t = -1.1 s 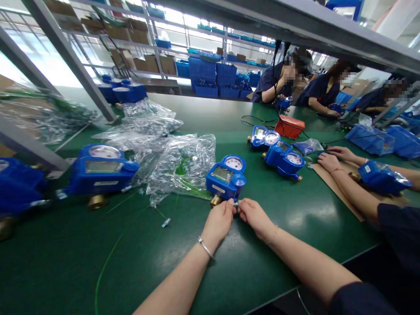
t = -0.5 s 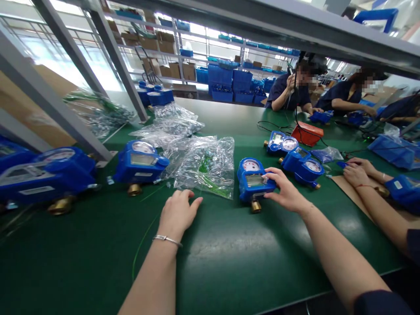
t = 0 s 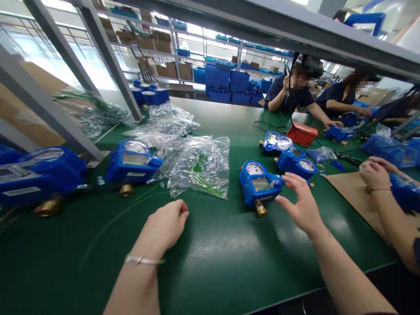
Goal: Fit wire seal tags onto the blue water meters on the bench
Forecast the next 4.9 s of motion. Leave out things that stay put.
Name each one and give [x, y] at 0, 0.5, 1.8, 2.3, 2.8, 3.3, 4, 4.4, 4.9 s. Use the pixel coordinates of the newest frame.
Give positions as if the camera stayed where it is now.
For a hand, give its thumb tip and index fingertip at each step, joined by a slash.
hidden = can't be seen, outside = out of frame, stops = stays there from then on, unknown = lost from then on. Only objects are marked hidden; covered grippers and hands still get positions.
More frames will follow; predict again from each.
light blue seal tag with green wire: [135, 205] hidden [293, 194] [291, 194] [276, 201] [290, 222] [298, 223] stops
left hand: [187, 212]/[186, 215] [262, 271]/[261, 288] [266, 208]/[267, 204] [267, 209]/[271, 209] [269, 210]/[268, 218] [265, 233]/[264, 237] [282, 220]/[284, 226] [279, 217]/[280, 223] [279, 219]/[278, 226]
right hand: [277, 198]/[280, 179] [275, 214]/[266, 220] [301, 195]/[297, 196] [297, 194]/[295, 197] [289, 204]/[278, 196] [292, 221]/[289, 219] [306, 217]/[303, 215] [303, 218]/[301, 216] [303, 219]/[299, 216]

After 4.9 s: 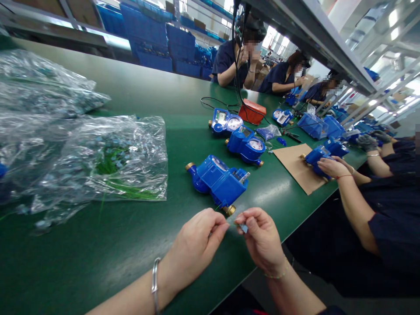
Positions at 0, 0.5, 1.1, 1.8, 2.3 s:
light blue seal tag with green wire: [243, 228] [243, 229] [241, 229] [232, 226] [230, 225]
right hand: [249, 220]/[246, 217] [249, 220]/[246, 216] [246, 221]/[241, 217] [237, 226]/[235, 225] [237, 230]/[234, 227]

